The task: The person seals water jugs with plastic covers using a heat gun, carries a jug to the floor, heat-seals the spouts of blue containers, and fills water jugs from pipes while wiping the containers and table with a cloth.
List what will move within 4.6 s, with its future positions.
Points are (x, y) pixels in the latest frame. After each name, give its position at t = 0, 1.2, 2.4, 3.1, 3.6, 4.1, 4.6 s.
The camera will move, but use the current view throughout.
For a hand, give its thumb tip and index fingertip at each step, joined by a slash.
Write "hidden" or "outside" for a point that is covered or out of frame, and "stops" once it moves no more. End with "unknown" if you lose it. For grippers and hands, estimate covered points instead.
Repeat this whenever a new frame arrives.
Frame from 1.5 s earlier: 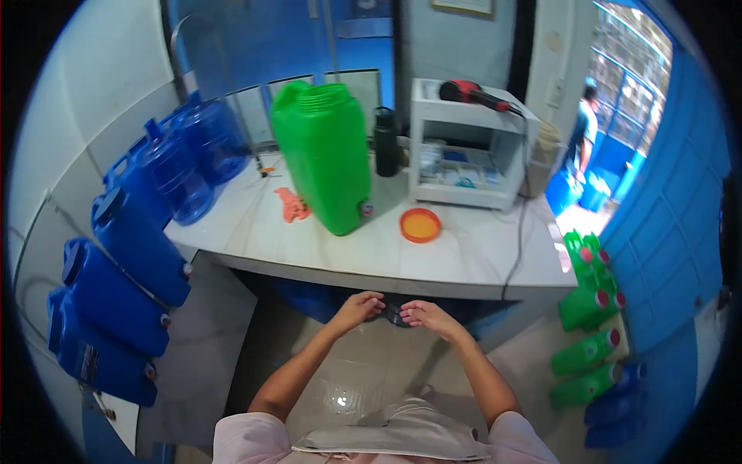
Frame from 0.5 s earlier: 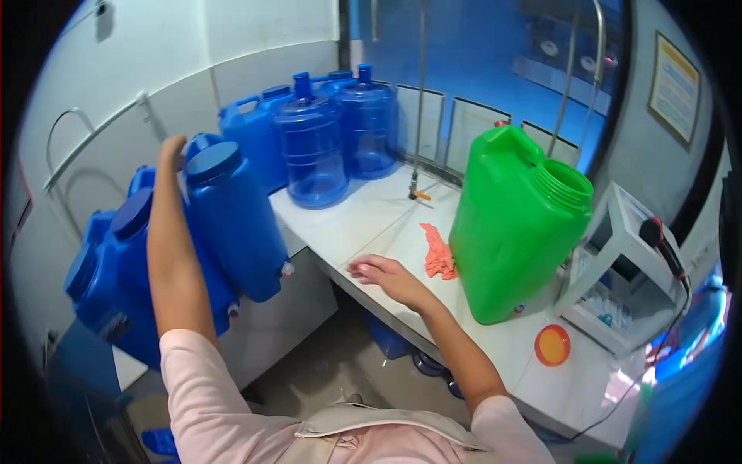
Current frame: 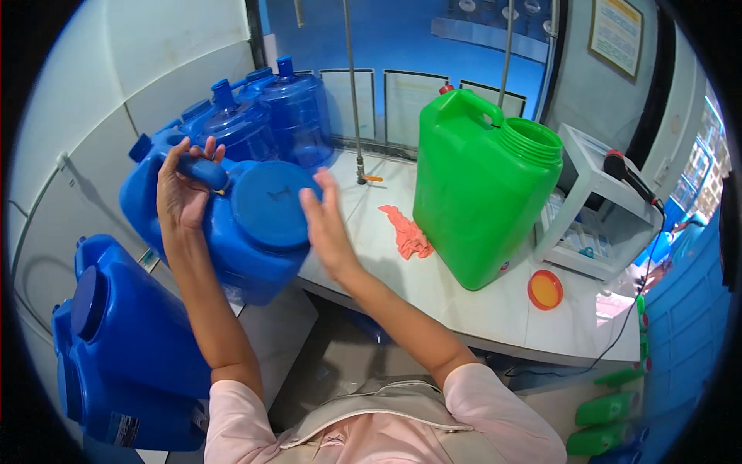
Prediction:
blue wide-mouth jug: (220, 220) (295, 232) (274, 237) (242, 186) (234, 161) (269, 151) (323, 181)
round blue lid: (276, 205) (443, 246) hidden hidden (345, 232) (381, 272) (391, 296)
left hand: (182, 137)/(187, 145) (437, 219)/(431, 229) (452, 251)/(439, 247) (362, 204)/(356, 208) (349, 186)/(345, 174) (258, 76)/(265, 89) (269, 89)/(285, 94)
right hand: (313, 192)/(324, 172) (497, 195)/(491, 187) (424, 238)/(390, 254) (352, 213)/(340, 221) (346, 243)/(346, 203) (381, 284)/(403, 249) (390, 309)/(405, 280)

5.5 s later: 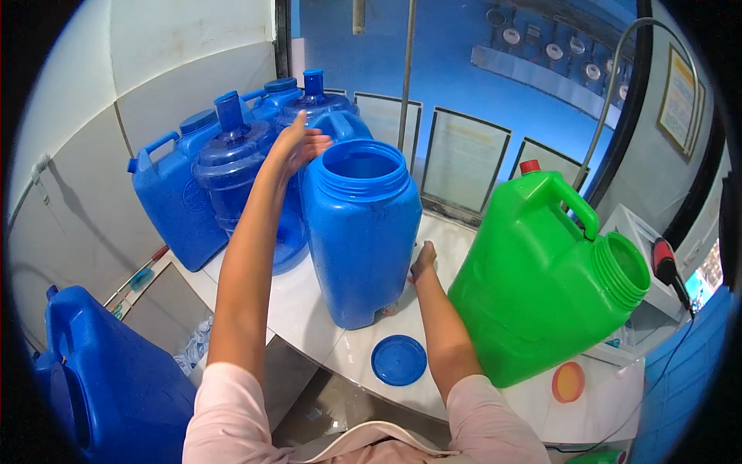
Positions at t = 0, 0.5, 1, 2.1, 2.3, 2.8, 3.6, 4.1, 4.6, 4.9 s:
round blue lid: (399, 360) (403, 356) (369, 345) (378, 353) stops
round orange lid: (568, 382) (568, 382) (568, 382) (568, 382) (568, 382) (568, 382) (565, 384) (561, 396) (670, 318) (638, 275)
pink cloth: hidden hidden (443, 307) hidden hidden outside (614, 395) stops
left hand: (299, 110)/(317, 132) (399, 380)/(397, 368) (368, 380)/(365, 373) outside outside outside (508, 432)/(505, 429) (538, 389)/(536, 388) (649, 346)/(669, 288) (629, 273)/(618, 249)
right hand: (421, 236)/(415, 242) (423, 221)/(417, 224) (429, 330)/(438, 313) outside outside outside (579, 376)/(582, 371) (583, 394)/(580, 384) (671, 307)/(666, 275) (646, 253)/(627, 242)

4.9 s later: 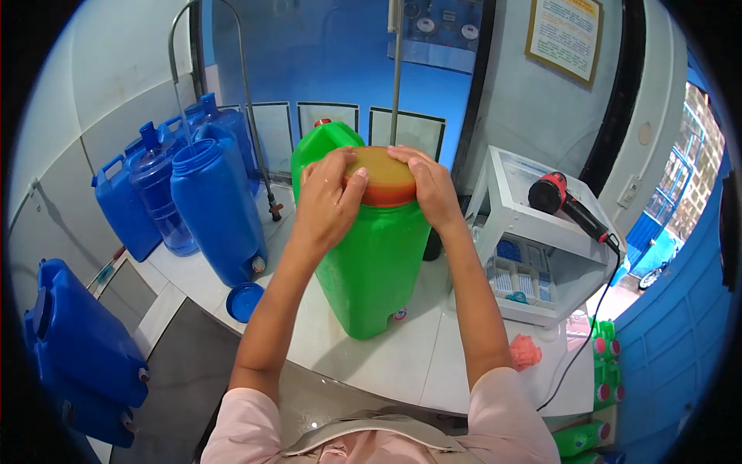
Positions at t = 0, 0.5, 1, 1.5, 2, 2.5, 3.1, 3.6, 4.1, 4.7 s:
large printed plastic seal band: hidden hidden hidden hidden hidden (483, 291) (462, 274) (383, 194) stops
left hand: (362, 174)/(354, 157) (330, 154)/(331, 144) (350, 159)/(336, 149) (335, 182)/(321, 160) (425, 319)/(441, 298) (467, 286)/(468, 291) (449, 268)/(446, 271) (326, 177)/(329, 173) (331, 163)/(335, 150) (331, 181)/(328, 165)
right hand: (415, 155)/(394, 153) (390, 177)/(391, 163) (434, 147)/(424, 150) (472, 249)/(462, 245) (472, 261)/(473, 259) (500, 291)/(496, 288) (477, 279)/(489, 265) (450, 179)/(431, 152) (420, 156)/(403, 136) (403, 127)/(394, 123)

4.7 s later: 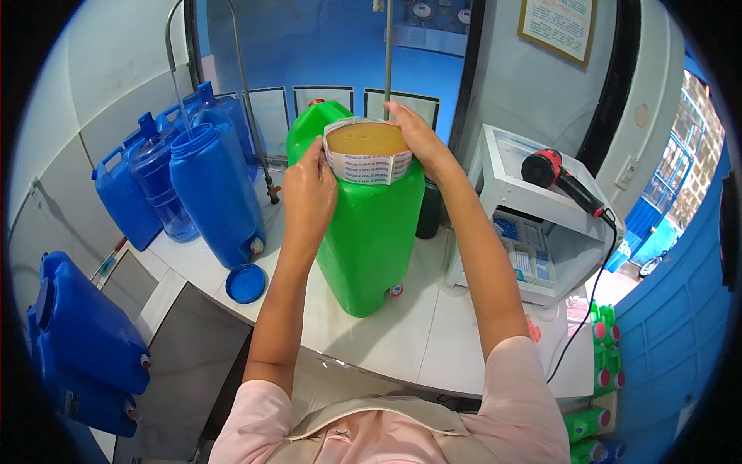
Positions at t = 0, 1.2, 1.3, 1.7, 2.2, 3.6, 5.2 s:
red and black heat gun: (552, 173) (557, 158) (575, 143) (569, 234) (541, 223) (560, 159) (343, 312)
left hand: (321, 156)/(318, 141) (337, 186)/(318, 161) (341, 188)/(318, 162) unknown
right hand: (391, 103)/(383, 101) (566, 176)/(573, 168) (574, 175)/(580, 165) (564, 290)/(552, 266) (538, 276)/(523, 264) (582, 218)/(562, 206) (326, 354)/(341, 349)

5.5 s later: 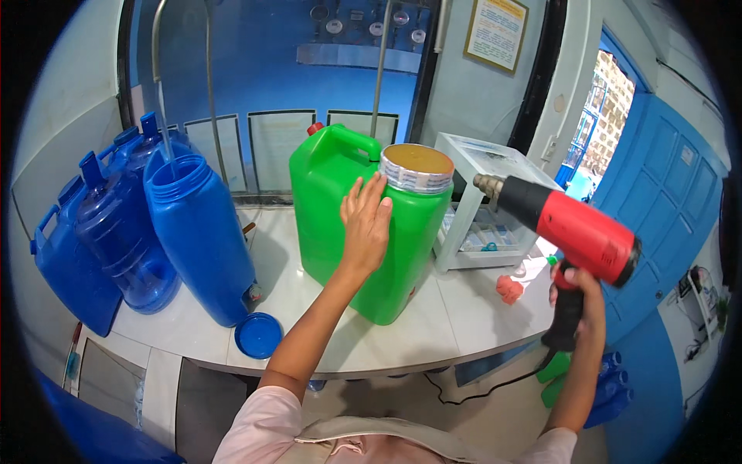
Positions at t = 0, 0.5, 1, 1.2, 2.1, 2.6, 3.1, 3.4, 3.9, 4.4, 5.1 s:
green plastic jug: (369, 220) (369, 220) (369, 220) (370, 223) (360, 227) (377, 223) (393, 225) (380, 226) (381, 233) stops
red and black heat gun: (570, 230) (518, 115) (519, 228) (527, 278) (506, 162) (516, 164) stops
small printed plastic seal band: hidden hidden hidden hidden hidden hidden hidden hidden hidden (490, 224) (493, 244)
left hand: (386, 203)/(383, 181) (312, 212)/(310, 191) (270, 205)/(275, 199) (294, 204)/(308, 204) (287, 215)/(297, 215) (276, 230)/(287, 228) (337, 305)/(322, 293) (354, 312)/(329, 310) (447, 287)/(437, 268) (469, 265)/(468, 261) (498, 249)/(494, 243)
right hand: (570, 273)/(563, 264) (532, 150)/(528, 156) (514, 289)/(520, 272) (513, 333)/(516, 313) (516, 172)/(518, 160) (430, 236)/(435, 225) (440, 188)/(422, 186) (433, 218)/(424, 215) (500, 239)/(499, 240) (499, 230)/(496, 227) (503, 247)/(498, 247)

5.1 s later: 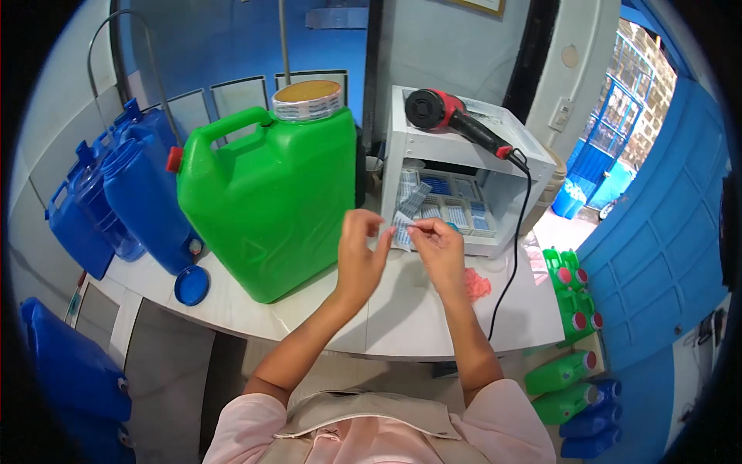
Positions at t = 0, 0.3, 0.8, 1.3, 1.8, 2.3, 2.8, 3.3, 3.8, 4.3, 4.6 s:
red and black heat gun: (445, 115) (445, 115) (445, 115) (445, 115) (441, 111) (501, 89) (377, 222) (231, 239) (197, 218) (216, 210) (362, 151)
small printed plastic seal band: (401, 225) (375, 223) (353, 230) (265, 212) (159, 169) (173, 159) (184, 157) stops
left hand: (395, 233)/(388, 223) (378, 236)/(373, 226) (340, 234)/(340, 232) (255, 218)/(253, 223) (158, 172)/(160, 175) (170, 157)/(172, 160) (188, 163)/(183, 136) (197, 170)/(172, 145) (196, 188)/(175, 162) (194, 191)/(169, 163) (173, 195)/(151, 166)
right hand: (409, 231)/(407, 229) (392, 228)/(382, 228) (358, 232)/(359, 232) (427, 136)/(431, 124) (459, 128)/(465, 119) (491, 129)/(495, 132) (348, 304)/(361, 252) (220, 310)/(241, 267) (188, 294)/(223, 248) (209, 296)/(243, 248) (352, 232)/(365, 229)

